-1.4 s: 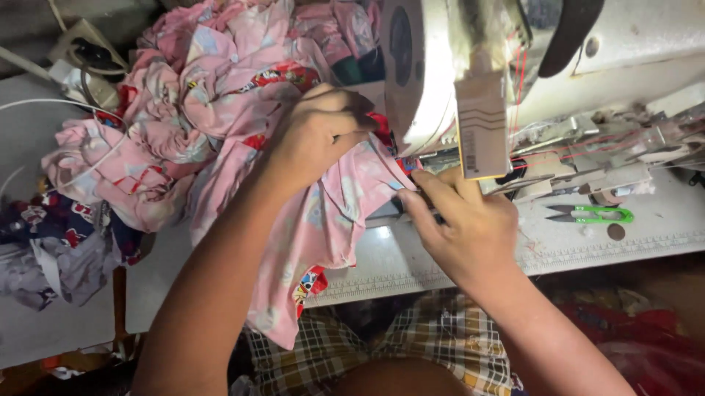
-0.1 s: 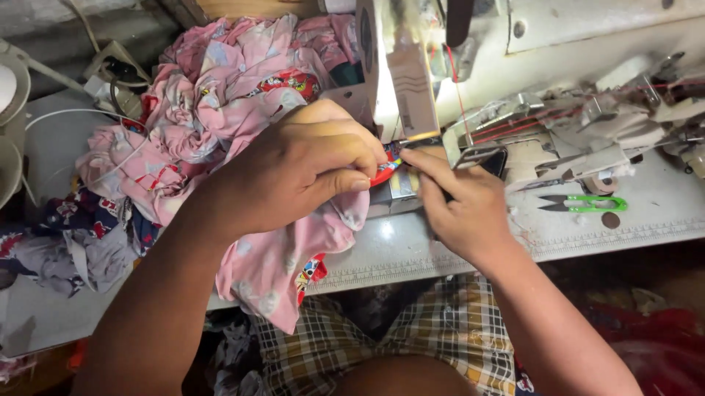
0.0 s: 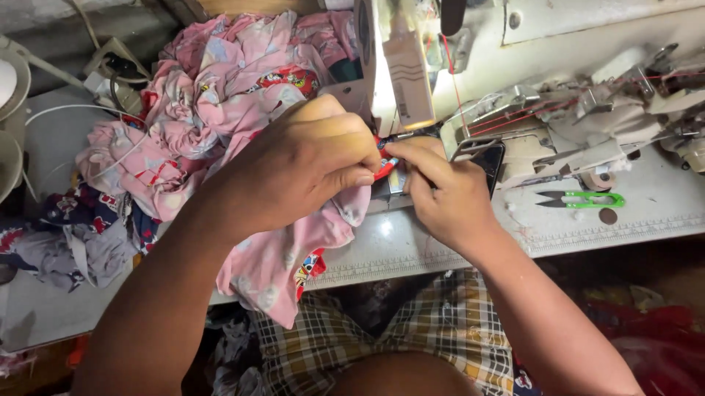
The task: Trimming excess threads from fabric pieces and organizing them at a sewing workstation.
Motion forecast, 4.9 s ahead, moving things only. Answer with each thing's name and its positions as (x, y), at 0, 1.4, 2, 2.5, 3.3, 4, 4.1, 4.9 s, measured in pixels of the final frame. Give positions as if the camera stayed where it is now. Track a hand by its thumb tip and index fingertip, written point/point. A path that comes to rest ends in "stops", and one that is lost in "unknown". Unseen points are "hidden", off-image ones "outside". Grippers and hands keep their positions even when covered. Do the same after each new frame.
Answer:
pink and red patterned garment: (286, 236) (277, 169) (294, 209) (283, 223) (269, 174) (294, 231) (267, 168) (270, 182)
left hand: (378, 176)/(368, 175) (378, 206)/(371, 192) (355, 160)/(359, 144) (355, 163)/(326, 158) (388, 219)/(375, 222) (366, 178)/(361, 176) (388, 210)/(378, 212) (390, 211)/(380, 224)
right hand: (419, 168)/(393, 148) (386, 257)/(390, 254) (385, 238)/(385, 219) (393, 199)/(390, 177) (387, 260)/(386, 258) (384, 239)/(386, 223) (388, 236)/(392, 225) (392, 236)/(393, 224)

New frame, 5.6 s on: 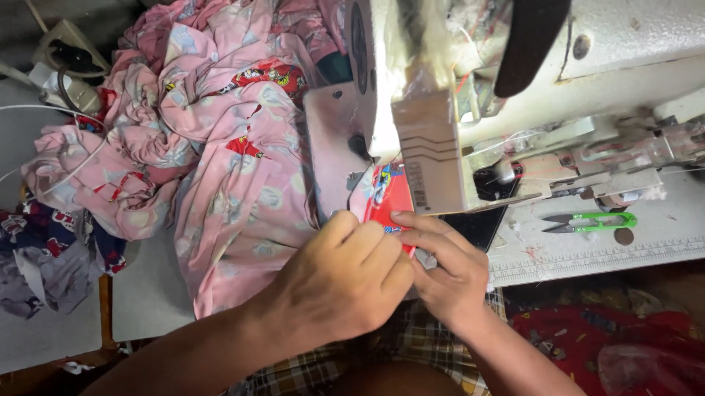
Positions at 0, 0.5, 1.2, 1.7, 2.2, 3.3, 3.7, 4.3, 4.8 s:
pink and red patterned garment: (253, 209) (251, 204) (254, 205) (245, 191) (226, 215) (243, 214) (242, 214) (243, 226) (256, 223)
green thread snips: (590, 222) (590, 222) (590, 222) (590, 222) hidden (392, 230) (386, 284) (382, 269) (460, 251)
left hand: (402, 249)/(384, 275) (383, 221)/(383, 225) (373, 153)/(368, 150) (339, 117)/(332, 83) (317, 207)/(296, 186) (324, 257)/(310, 272) (350, 266)/(348, 253) (344, 275)/(351, 275) (366, 371)/(356, 366)
right hand: (399, 249)/(398, 238) (409, 231)/(403, 215) outside (667, 270)/(660, 263) (591, 227)/(582, 209) (354, 225)/(350, 212) (336, 283)/(338, 268) (369, 268)/(370, 255) (476, 270)/(479, 268)

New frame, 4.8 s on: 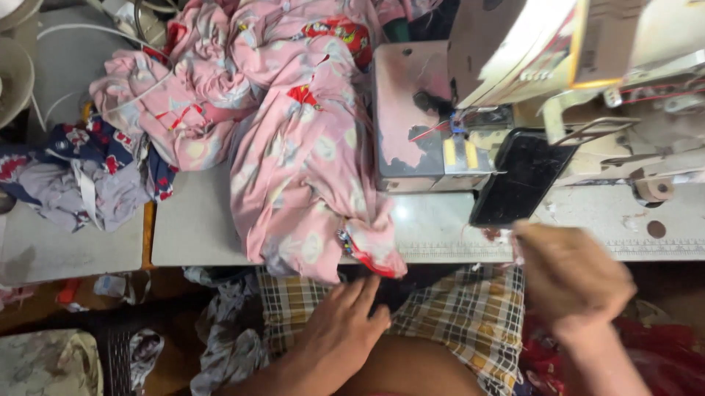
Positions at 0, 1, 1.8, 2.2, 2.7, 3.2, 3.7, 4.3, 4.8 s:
pink and red patterned garment: (306, 171) (306, 179) outside outside (343, 241) (304, 217) (301, 229) (295, 220) (301, 216)
green thread snips: (508, 210) (607, 206) stops
left hand: (395, 321)/(384, 317) (243, 235)/(228, 231) outside outside (313, 188)/(314, 180) (362, 275)/(370, 287) (315, 279)/(287, 297) (363, 289)/(363, 281) (383, 295)/(391, 286)
right hand: (517, 235)/(520, 234) (436, 244)/(434, 238) outside outside (461, 289)/(466, 292) (384, 293)/(391, 269) (423, 297)/(424, 276) (425, 303)/(418, 289) (446, 314)/(430, 287)

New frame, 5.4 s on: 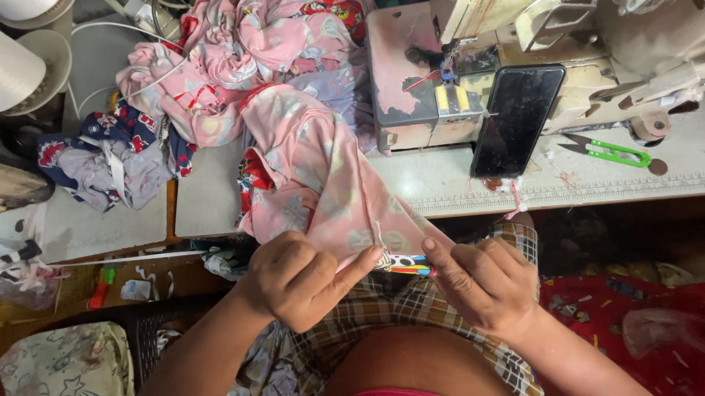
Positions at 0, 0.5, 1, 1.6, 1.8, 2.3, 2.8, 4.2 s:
pink and red patterned garment: (325, 187) (322, 187) (321, 163) (361, 156) (366, 155) (369, 165) (369, 158) (363, 178)
left hand: (379, 245)/(352, 257) (372, 252)/(372, 245) (359, 220)/(373, 218) (435, 58)/(429, 51) (439, 37)/(436, 45) (435, 43)/(440, 37) (431, 22)/(435, 12) (592, 286)/(585, 239)
right hand: (434, 264)/(431, 242) (434, 266)/(424, 251) (452, 242)/(438, 219) (453, 135)/(436, 158) (452, 137)/(432, 151) (447, 145)/(428, 155) (449, 144)/(428, 155) (317, 156)/(308, 141)

